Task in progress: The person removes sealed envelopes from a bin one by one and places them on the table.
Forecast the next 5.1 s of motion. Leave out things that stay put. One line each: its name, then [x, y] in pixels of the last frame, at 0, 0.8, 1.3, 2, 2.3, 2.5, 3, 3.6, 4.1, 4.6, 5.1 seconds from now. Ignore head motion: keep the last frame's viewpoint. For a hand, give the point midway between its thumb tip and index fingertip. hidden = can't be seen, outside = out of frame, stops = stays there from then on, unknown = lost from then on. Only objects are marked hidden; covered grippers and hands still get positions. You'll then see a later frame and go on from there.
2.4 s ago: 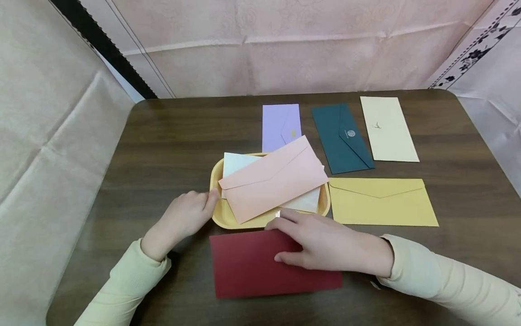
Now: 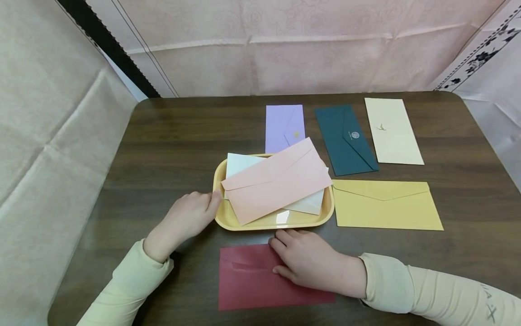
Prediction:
right hand: [272, 258] [272, 259] [271, 259] [262, 249] [265, 223] [272, 200] [290, 162] [299, 157] [301, 159] [304, 156] [308, 158]

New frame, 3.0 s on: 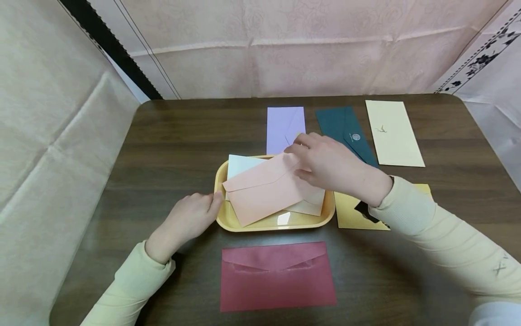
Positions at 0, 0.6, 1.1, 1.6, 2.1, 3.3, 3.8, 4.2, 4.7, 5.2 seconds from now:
right hand: [291, 164] [301, 158] [302, 160] [305, 158] [309, 160] [279, 171] [265, 171] [280, 170] [302, 168] [308, 168]

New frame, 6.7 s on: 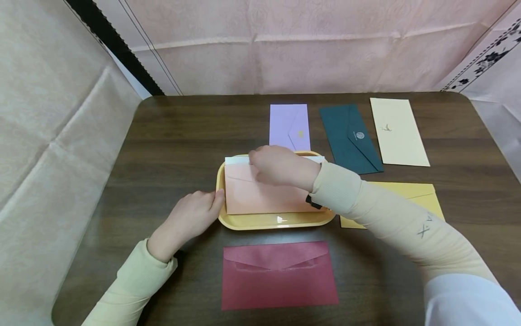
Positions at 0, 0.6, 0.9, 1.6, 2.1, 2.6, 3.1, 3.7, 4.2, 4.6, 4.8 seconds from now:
pink envelope: [274, 188] [275, 189] [276, 187] [279, 184] [281, 186] [279, 193] [275, 195] [271, 184] [264, 169] [257, 128] [260, 119]
right hand: [256, 171] [267, 170] [276, 168] [296, 172] [303, 178] [301, 188] [305, 200] [305, 189] [301, 179] [290, 151] [282, 140]

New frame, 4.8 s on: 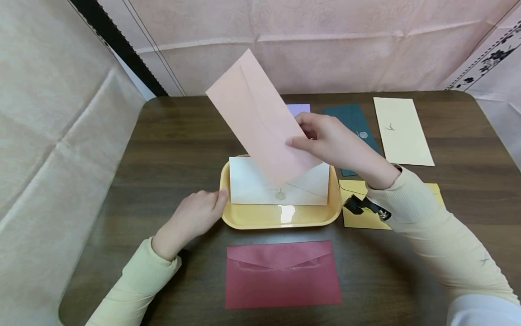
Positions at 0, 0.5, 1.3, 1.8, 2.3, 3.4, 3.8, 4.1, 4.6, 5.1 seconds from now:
pink envelope: [263, 119] [253, 103] [244, 102] [239, 114] [242, 121] [239, 132] [236, 135] [234, 138] [225, 142] [225, 142]
right hand: [286, 139] [270, 120] [252, 111] [245, 120] [248, 126] [248, 144] [248, 147] [245, 150] [237, 146] [237, 144]

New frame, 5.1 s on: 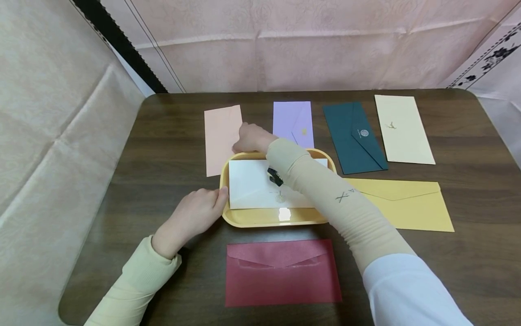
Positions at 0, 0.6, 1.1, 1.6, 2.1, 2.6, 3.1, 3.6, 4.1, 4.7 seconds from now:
white envelope with gold emblem: [277, 187] [277, 187] [277, 187] [277, 187] [277, 187] [277, 187] [281, 184] [281, 185] [280, 183] [280, 169]
right hand: [237, 142] [248, 131] [261, 129] [278, 132] [285, 153] [285, 167] [280, 170] [278, 172] [276, 167] [280, 154]

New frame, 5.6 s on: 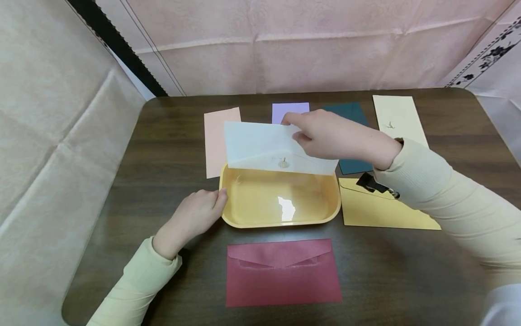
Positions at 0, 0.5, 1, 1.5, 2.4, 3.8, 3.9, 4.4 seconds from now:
white envelope with gold emblem: [282, 148] [303, 147] [339, 158] [379, 170] [420, 226] [408, 276] stops
right hand: [289, 133] [311, 130] [347, 141] [394, 157] [428, 211] [402, 256] stops

